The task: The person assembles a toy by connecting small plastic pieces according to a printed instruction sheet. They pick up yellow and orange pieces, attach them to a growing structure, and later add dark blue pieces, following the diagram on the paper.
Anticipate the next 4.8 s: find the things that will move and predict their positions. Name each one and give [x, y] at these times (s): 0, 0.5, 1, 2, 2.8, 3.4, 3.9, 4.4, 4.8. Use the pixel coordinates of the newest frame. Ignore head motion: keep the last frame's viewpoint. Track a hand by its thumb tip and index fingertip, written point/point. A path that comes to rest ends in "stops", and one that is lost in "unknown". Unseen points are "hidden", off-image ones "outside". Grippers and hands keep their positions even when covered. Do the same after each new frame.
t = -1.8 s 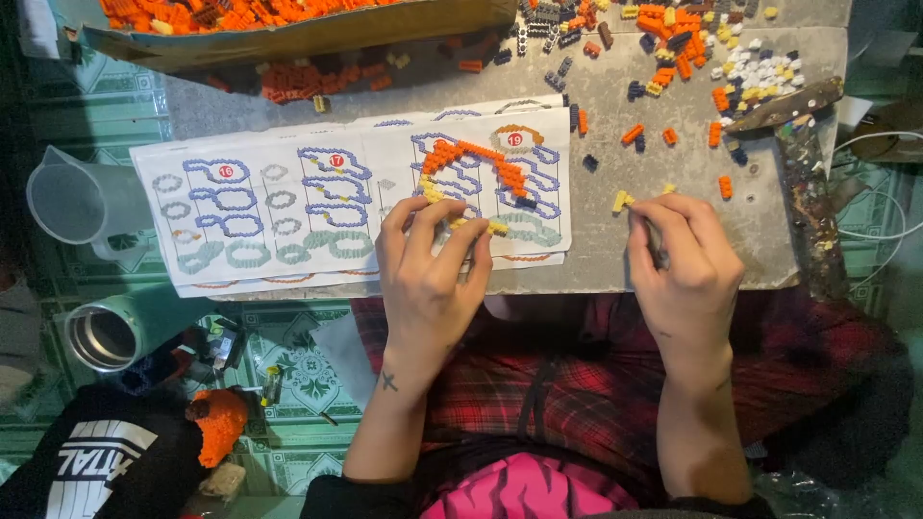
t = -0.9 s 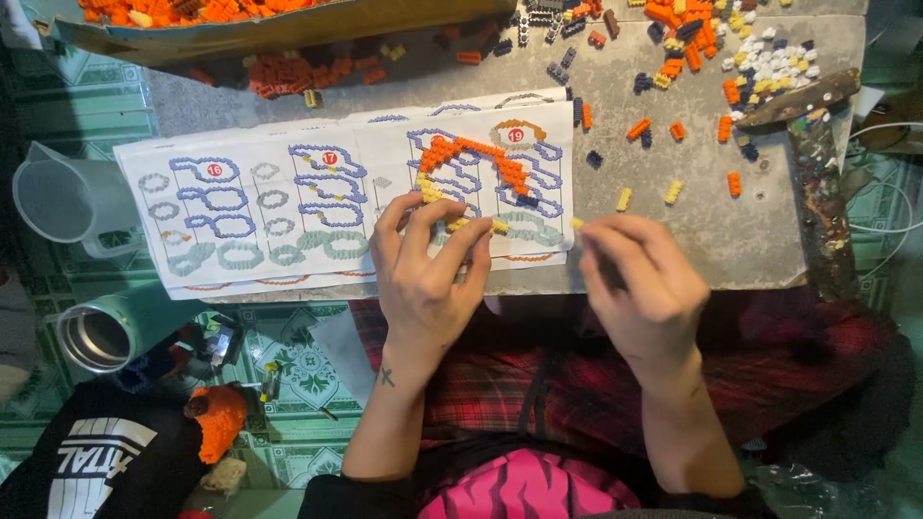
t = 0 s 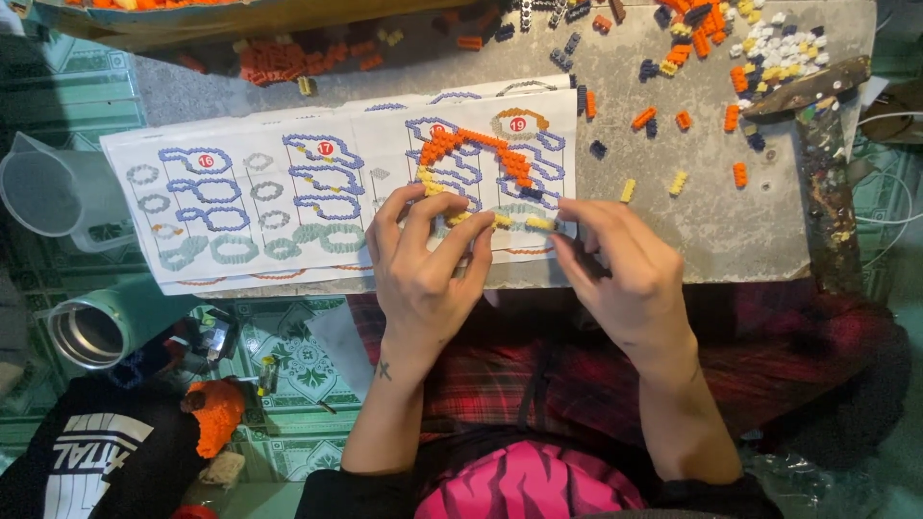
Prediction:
small yellow brick: [539, 223] [535, 225] [535, 297] [536, 291] [547, 221] [523, 219] [507, 217] stops
left hand: [487, 223]/[490, 217] [490, 225]/[492, 213] [517, 296]/[526, 300] [531, 295]/[541, 291] [491, 218]/[484, 216] [494, 218]/[487, 216] stops
right hand: [565, 227]/[561, 200] [552, 225]/[546, 214] [544, 293]/[558, 306] [539, 296]/[540, 298] [560, 219]/[549, 218] [540, 220]/[531, 223] [527, 211]/[515, 215] [526, 214]/[515, 218] [525, 219]/[515, 221]

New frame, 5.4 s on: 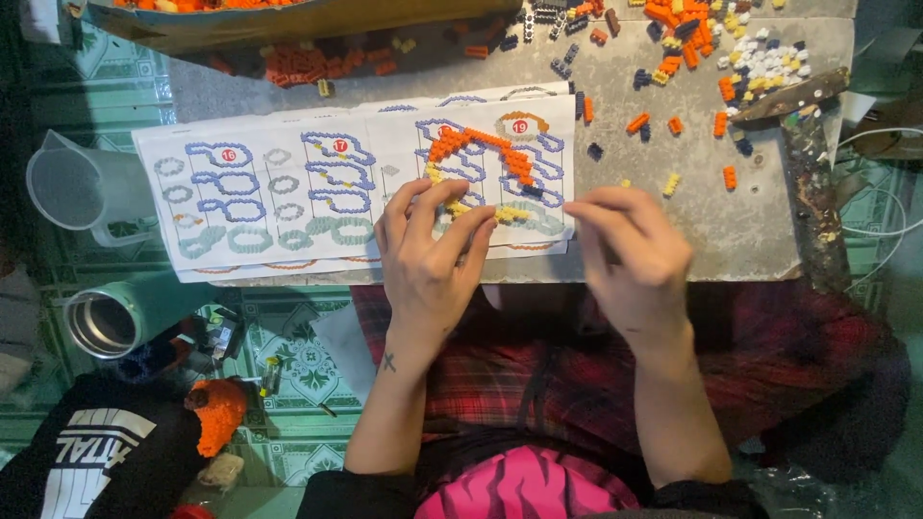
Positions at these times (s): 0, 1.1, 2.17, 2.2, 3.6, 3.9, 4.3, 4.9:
orange and yellow brick ring: [482, 174] [486, 167] [485, 166] [485, 166] [499, 170] [516, 175] stops
small yellow brick: [626, 185] [622, 182] [620, 192] [620, 192] [591, 213] [559, 222] [518, 233] [514, 232]
left hand: [495, 217]/[491, 211] [500, 218]/[499, 209] [500, 217]/[495, 210] [500, 217]/[494, 210] [500, 230]/[501, 212] [496, 239]/[503, 214] [503, 239]/[507, 213] [503, 239]/[507, 213]
right hand: [581, 209]/[565, 207] [638, 196]/[627, 185] [634, 195]/[626, 190] [635, 196]/[626, 190] [604, 226]/[599, 215] [550, 244]/[551, 239] [534, 243]/[529, 234] [532, 245]/[527, 235]

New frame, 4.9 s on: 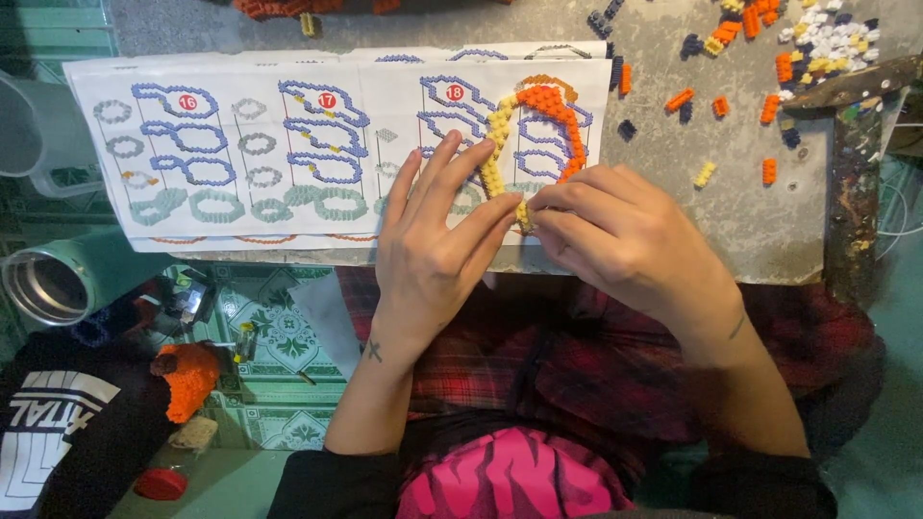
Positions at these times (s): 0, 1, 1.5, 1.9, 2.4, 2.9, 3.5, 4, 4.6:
orange and yellow brick ring: [532, 153] [510, 136] [504, 139] [484, 155] [486, 158] [482, 161] stops
small yellow brick: [704, 173] [677, 175] [664, 176] [656, 170] [536, 204] [541, 198] [531, 197] stops
left hand: [509, 220]/[516, 191] [502, 203]/[499, 184] [512, 206]/[499, 195] [515, 210]/[494, 198] [510, 216]/[501, 199] [511, 215]/[519, 191] stops
right hand: [543, 231]/[539, 220] [730, 185]/[714, 154] [671, 196]/[683, 167] [657, 192]/[677, 158] [556, 223]/[551, 204] [556, 220]/[559, 201] [544, 210]/[542, 194] stops

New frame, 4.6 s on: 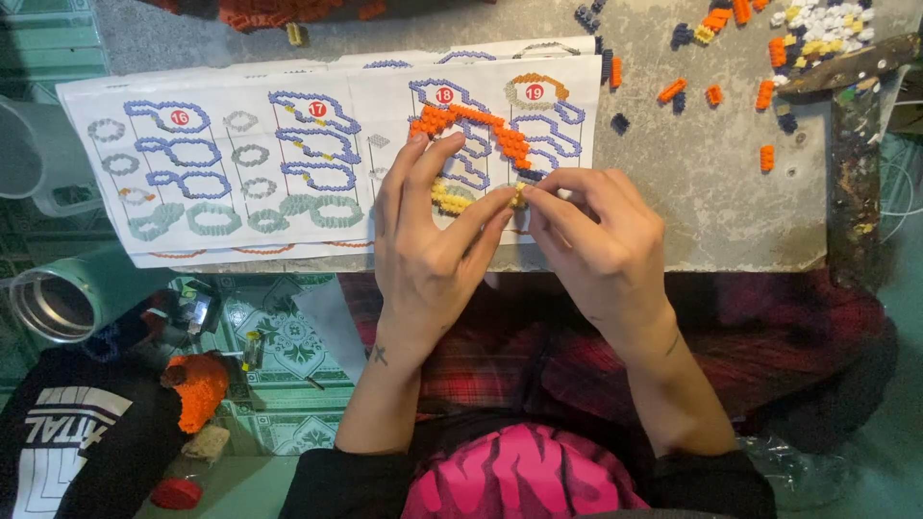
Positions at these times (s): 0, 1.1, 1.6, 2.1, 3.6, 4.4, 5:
orange and yellow brick ring: [476, 161] [470, 155] [477, 158] [477, 159] [481, 162] [483, 166] [496, 185]
left hand: [506, 211]/[509, 186] [502, 208]/[500, 184] [470, 192]/[484, 178] [455, 188]/[464, 157] [414, 196]/[422, 165] [393, 210]/[374, 193] [521, 238]/[520, 201]
right hand: [539, 208]/[529, 190] [580, 201]/[574, 178] [577, 194]/[573, 182] [561, 201]/[563, 179] [552, 197]/[558, 177] [544, 200]/[556, 176] [555, 214]/[567, 204]

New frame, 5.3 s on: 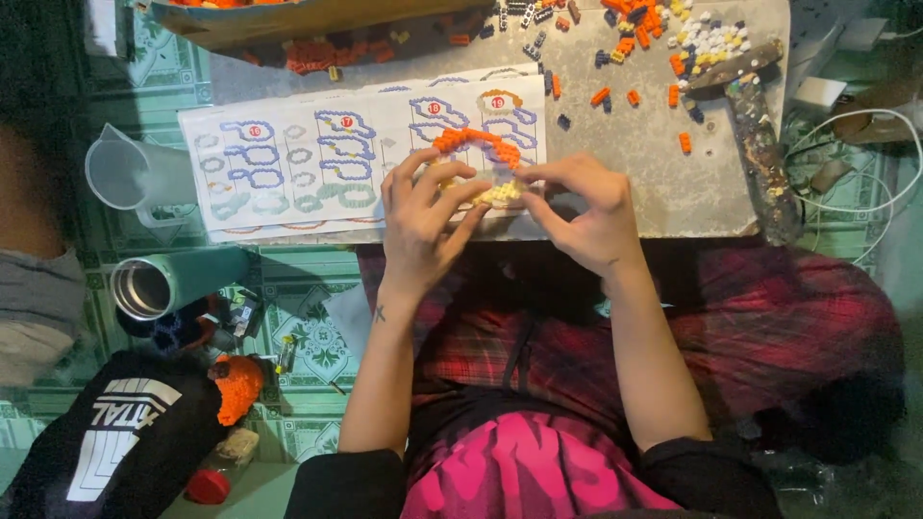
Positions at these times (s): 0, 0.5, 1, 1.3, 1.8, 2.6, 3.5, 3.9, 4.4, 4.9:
orange and yellow brick ring: [477, 167] [479, 176] [447, 161] [486, 164] [504, 153] [508, 159] [560, 152] [556, 159] stops
left hand: [489, 202]/[487, 186] [485, 202]/[487, 183] [410, 168]/[422, 145] [444, 187]/[448, 145] [494, 192]/[466, 148] [504, 201]/[502, 172] [510, 191]/[537, 163] [505, 187]/[487, 151] [515, 198]/[471, 145] [515, 207]/[472, 164]
right hand: [522, 194]/[519, 179] [522, 199]/[521, 173] [545, 181]/[541, 163] [565, 169]/[557, 156] [563, 164]/[565, 133] [566, 155]/[569, 130] [574, 144]/[559, 91] [570, 141]/[553, 93] [585, 130]/[549, 99] [588, 133]/[550, 99]

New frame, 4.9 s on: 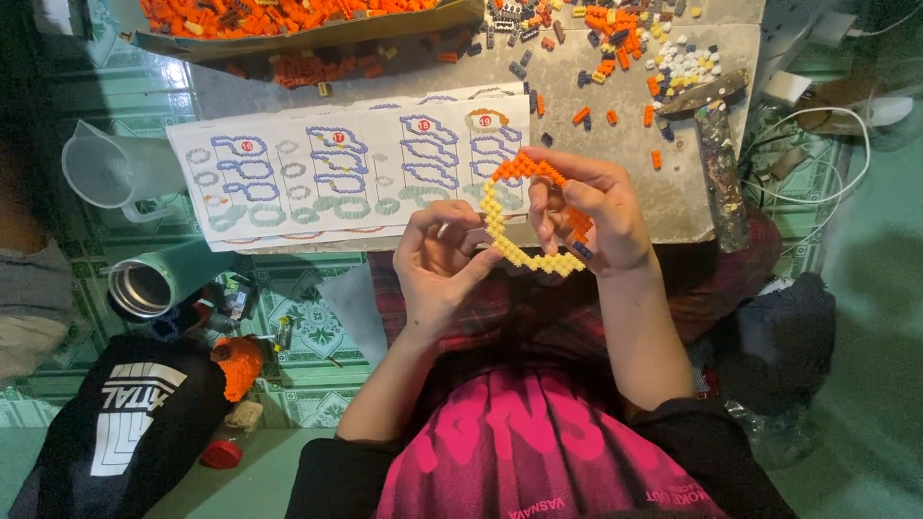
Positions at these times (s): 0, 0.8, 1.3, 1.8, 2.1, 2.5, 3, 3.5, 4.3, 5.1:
orange and yellow brick ring: [535, 216] [541, 221] [510, 190] [474, 204] [482, 202] [479, 203] [477, 188] [483, 190] [476, 177] [485, 177]
left hand: [502, 255]/[462, 216] [508, 255]/[482, 227] [479, 226]/[452, 203] [460, 237]/[433, 182] [465, 229]/[440, 182] [463, 218]/[444, 177] [490, 188]/[461, 174] [500, 190]/[504, 175] [479, 172]/[488, 159] [494, 163]/[498, 159]
right hand: [565, 188]/[532, 148] [570, 191]/[533, 158] [549, 198]/[537, 145] [488, 240]/[488, 233] [535, 194]/[533, 177] [534, 190]/[530, 183] [528, 182]/[521, 173] [504, 190]/[504, 170] [508, 178]/[512, 164] [509, 164]/[512, 144]

